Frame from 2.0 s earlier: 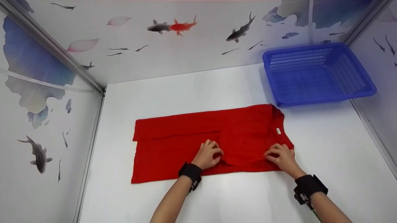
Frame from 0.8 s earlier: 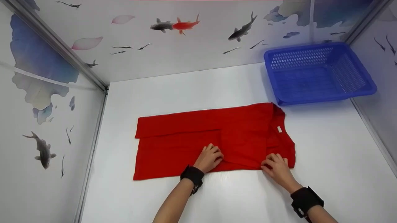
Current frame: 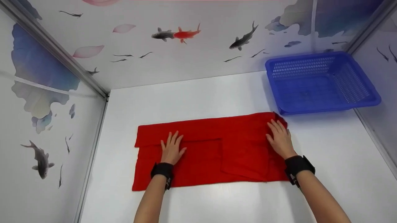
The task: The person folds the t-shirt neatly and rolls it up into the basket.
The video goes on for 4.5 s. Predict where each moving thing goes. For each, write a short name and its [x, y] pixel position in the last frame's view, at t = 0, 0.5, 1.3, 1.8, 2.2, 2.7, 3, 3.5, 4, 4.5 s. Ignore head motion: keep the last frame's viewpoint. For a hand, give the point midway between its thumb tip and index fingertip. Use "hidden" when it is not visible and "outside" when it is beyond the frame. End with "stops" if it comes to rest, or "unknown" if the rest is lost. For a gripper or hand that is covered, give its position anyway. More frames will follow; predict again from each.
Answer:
red t-shirt: [215, 152] [215, 152] [214, 148] [202, 141] [200, 143] [202, 141] [211, 144] [223, 147] [229, 147] [237, 146]
left hand: [188, 143] [181, 144] [176, 147] [172, 154] [177, 149] [182, 154] [195, 162] [205, 154] [215, 157] [225, 156]
right hand: [270, 130] [269, 123] [247, 154] [240, 130] [231, 138] [229, 131] [239, 127] [240, 139] [245, 136] [257, 134]

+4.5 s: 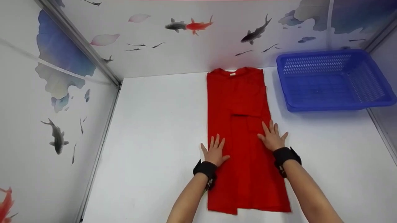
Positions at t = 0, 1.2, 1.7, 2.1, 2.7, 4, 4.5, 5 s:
red t-shirt: [242, 139] [242, 139] [242, 140] [242, 140] [241, 128] [241, 123] stops
left hand: [229, 148] [219, 203] [216, 201] [216, 197] [218, 173] [213, 151] [217, 166] [216, 173]
right hand: [263, 129] [282, 199] [284, 207] [286, 203] [281, 172] [279, 152] [281, 167] [280, 173]

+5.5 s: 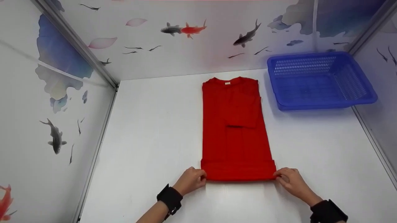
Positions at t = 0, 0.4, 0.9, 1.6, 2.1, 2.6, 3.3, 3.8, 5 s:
red t-shirt: [235, 130] [235, 125] [234, 122] [234, 121] [234, 120] [234, 121] [234, 124] [235, 133] [233, 126]
left hand: [208, 178] [208, 157] [208, 140] [208, 138] [208, 141] [213, 159] [210, 161] [210, 165] [210, 135]
right hand: [276, 176] [275, 157] [269, 140] [267, 137] [270, 139] [267, 161] [269, 162] [274, 166] [266, 132]

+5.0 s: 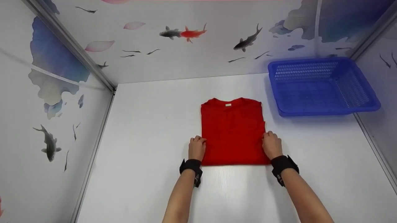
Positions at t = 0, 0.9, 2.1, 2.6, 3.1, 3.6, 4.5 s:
red t-shirt: [233, 133] [234, 133] [235, 147] [235, 141] stops
left hand: [209, 141] [211, 164] [210, 170] [207, 141] [207, 137] [207, 136] [212, 159]
right hand: [266, 139] [269, 163] [276, 169] [269, 137] [265, 134] [266, 133] [268, 155]

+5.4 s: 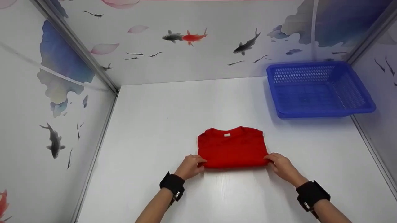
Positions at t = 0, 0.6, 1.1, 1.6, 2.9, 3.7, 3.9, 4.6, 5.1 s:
red t-shirt: [232, 149] [232, 146] [231, 142] [232, 142] [230, 141] [248, 122] [259, 115] [314, 94] [315, 97]
left hand: [209, 164] [204, 137] [204, 132] [204, 133] [207, 139] [223, 118] [232, 111] [282, 90] [292, 95]
right hand: [269, 161] [265, 135] [261, 128] [263, 130] [259, 139] [282, 117] [293, 110] [350, 87] [346, 90]

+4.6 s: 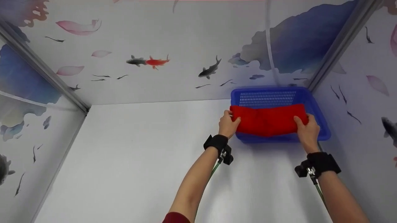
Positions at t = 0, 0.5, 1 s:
left hand: [239, 116] [254, 120] [255, 125]
right hand: [303, 115] [303, 116] [299, 126]

